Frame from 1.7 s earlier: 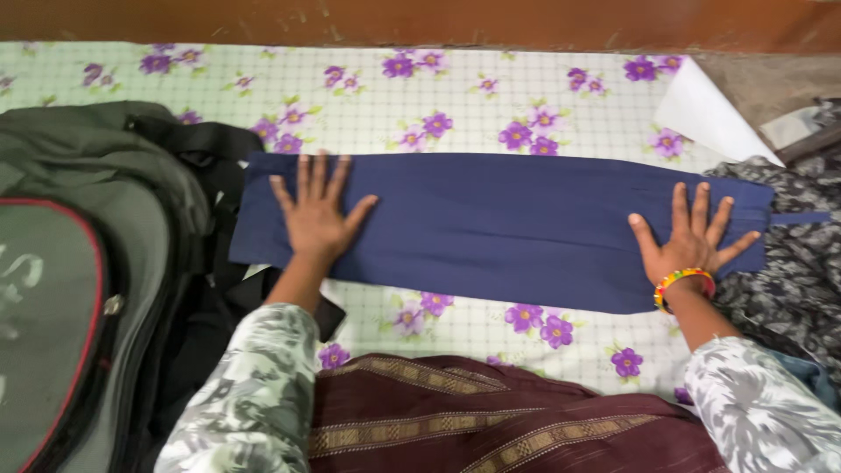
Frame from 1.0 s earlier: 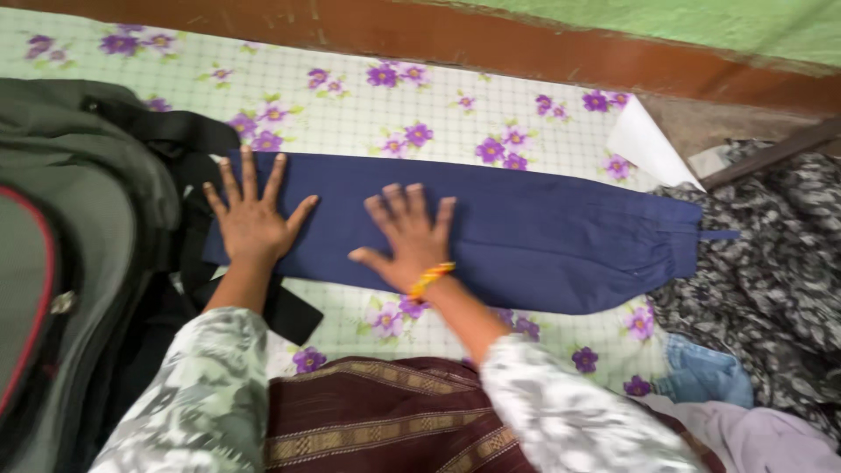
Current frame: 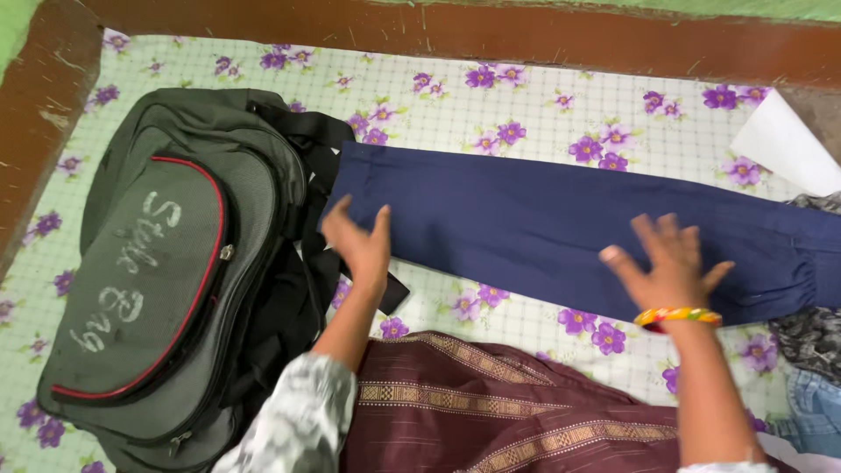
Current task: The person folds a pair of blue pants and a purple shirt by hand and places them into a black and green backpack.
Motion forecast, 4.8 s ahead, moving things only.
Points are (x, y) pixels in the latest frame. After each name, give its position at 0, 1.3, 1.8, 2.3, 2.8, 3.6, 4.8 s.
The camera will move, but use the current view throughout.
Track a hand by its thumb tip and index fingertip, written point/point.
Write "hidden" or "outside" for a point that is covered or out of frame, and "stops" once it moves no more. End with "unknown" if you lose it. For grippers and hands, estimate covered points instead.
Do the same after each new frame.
navy blue pants: (578, 236) (651, 238) (675, 257) (598, 257) (650, 276) (593, 277) (593, 277)
left hand: (384, 214)/(349, 204) (468, 199)/(439, 177) (536, 303)/(551, 226) (448, 295)/(463, 241) (588, 299)/(586, 239) (506, 239)/(497, 194) (518, 244)/(495, 201)
right hand: (608, 260)/(642, 227) (627, 248)/(618, 234) (657, 252)/(653, 261) (613, 269)/(629, 223) (741, 299)/(775, 258) (586, 279)/(626, 226) (651, 261)/(702, 223)

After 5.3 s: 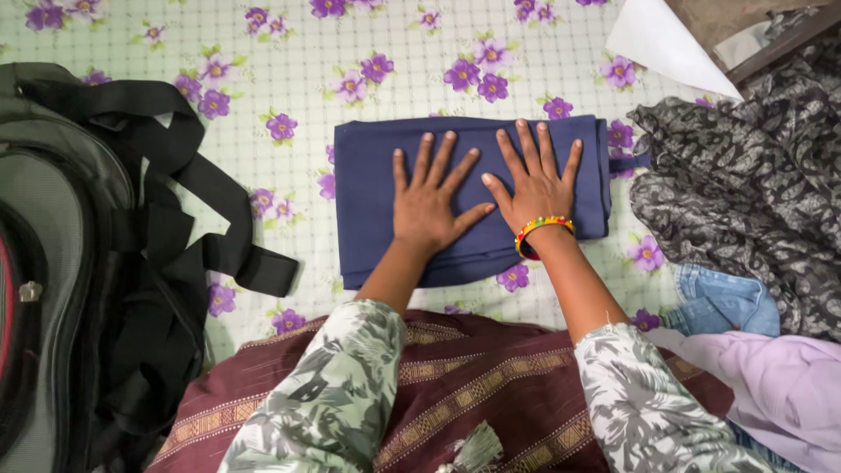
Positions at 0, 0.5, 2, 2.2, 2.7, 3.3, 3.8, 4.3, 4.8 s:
navy blue pants: (473, 200) (473, 200) (473, 200) (473, 200) (475, 221) (462, 202) (471, 192) stops
left hand: (488, 209)/(471, 150) (397, 166)/(362, 123) (428, 179)/(402, 131) (440, 187)/(420, 136) (375, 164)/(363, 132) (354, 261)/(360, 240) (444, 178)/(430, 128) (453, 181)/(437, 137) (496, 196)/(480, 139)
right hand: (486, 178)/(500, 133) (553, 154)/(589, 115) (507, 178)/(522, 137) (455, 177)/(459, 130) (575, 185)/(585, 151) (591, 233)/(588, 228) (469, 195)/(507, 132) (565, 160)/(573, 130) (484, 187)/(523, 138)

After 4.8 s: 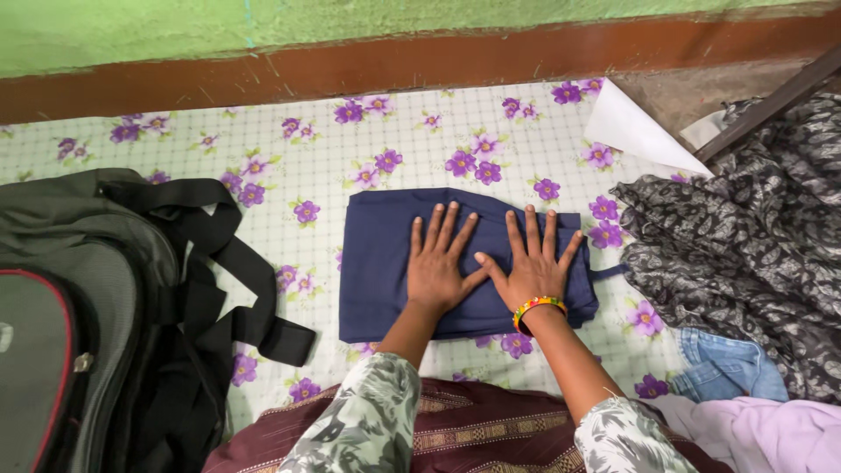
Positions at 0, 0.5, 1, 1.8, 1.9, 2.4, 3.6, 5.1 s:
navy blue pants: (463, 265) (463, 265) (463, 265) (457, 281) (457, 279) (458, 269) stops
left hand: (489, 265)/(471, 214) (370, 241)/(339, 207) (433, 256)/(417, 213) (416, 224)/(414, 214) (421, 221)/(414, 218) (449, 248)/(441, 205) (439, 270)/(431, 229) (398, 253)/(369, 216)
right hand: (478, 257)/(510, 211) (484, 249)/(514, 207) (499, 250)/(510, 214) (531, 235)/(533, 229) (534, 236)/(535, 215) (476, 269)/(482, 224) (492, 262)/(524, 218) (520, 258)/(529, 222)

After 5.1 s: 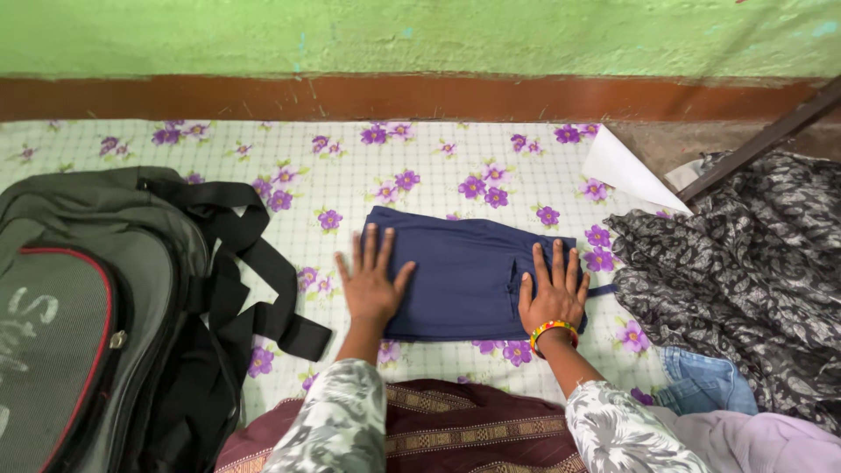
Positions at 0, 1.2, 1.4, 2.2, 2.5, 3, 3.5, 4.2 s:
navy blue pants: (470, 279) (470, 279) (455, 272) (394, 269) (432, 271) (449, 294) (435, 288) (436, 303)
left hand: (414, 262)/(389, 226) (444, 288)/(432, 251) (492, 333)/(489, 288) (418, 293)/(409, 285) (437, 312)/(430, 296) (439, 318)/(423, 276) (410, 288)/(392, 266) (416, 338)/(411, 252)
right hand: (527, 275)/(538, 242) (530, 278)/(549, 242) (542, 286)/(593, 278) (453, 252)/(448, 229) (507, 288)/(521, 231) (487, 325)/(491, 278) (479, 311)/(477, 277) (480, 325)/(476, 300)

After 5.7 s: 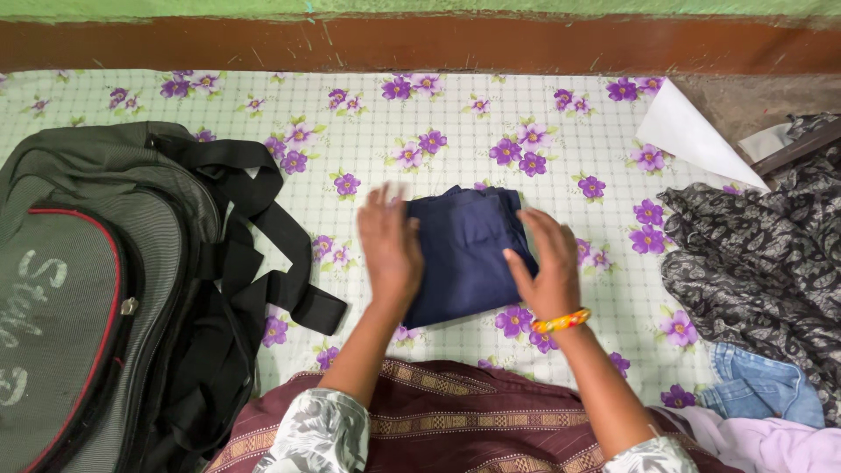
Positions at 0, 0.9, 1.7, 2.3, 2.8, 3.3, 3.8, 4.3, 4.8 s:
navy blue pants: (464, 255) (465, 274) (477, 240) (477, 240) (465, 203) (199, 241) (86, 318) (130, 324) (160, 297)
black and green backpack: (118, 296) (118, 296) (118, 296) (118, 296) (82, 334) outside outside outside outside
left hand: (424, 228)/(403, 195) (432, 254)/(418, 240) (475, 269)/(473, 229) (339, 263)/(320, 241) (66, 331)/(34, 320) outside outside outside/(58, 439) outside
right hand: (506, 256)/(516, 226) (497, 271)/(522, 243) (489, 264)/(493, 221) (453, 296)/(457, 226) (468, 231)/(455, 181) (261, 206)/(265, 205) (148, 262)/(152, 262) (188, 264)/(189, 264) (226, 252)/(224, 248)

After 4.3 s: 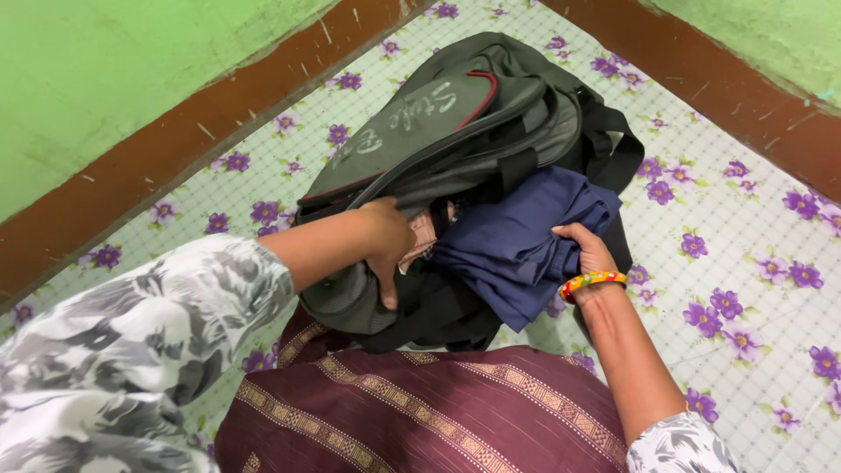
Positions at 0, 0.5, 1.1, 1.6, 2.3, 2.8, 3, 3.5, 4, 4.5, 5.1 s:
navy blue pants: (528, 243) (555, 243) (559, 267) (538, 239) (445, 206) hidden hidden hidden hidden hidden hidden
black and green backpack: (447, 184) (451, 176) (464, 188) (440, 189) (441, 171) (637, 259) (594, 233) stops
left hand: (384, 307)/(394, 251) (288, 111)/(273, 92) (463, 241)/(466, 184) (384, 118)/(378, 94) (402, 115)/(394, 91) (485, 273)/(490, 257) unknown
right hand: (560, 229)/(556, 227) (588, 245)/(583, 239) (568, 258)/(568, 250) (566, 250)/(563, 238) (468, 204)/(481, 202) (562, 315)/(565, 302) outside outside outside outside outside

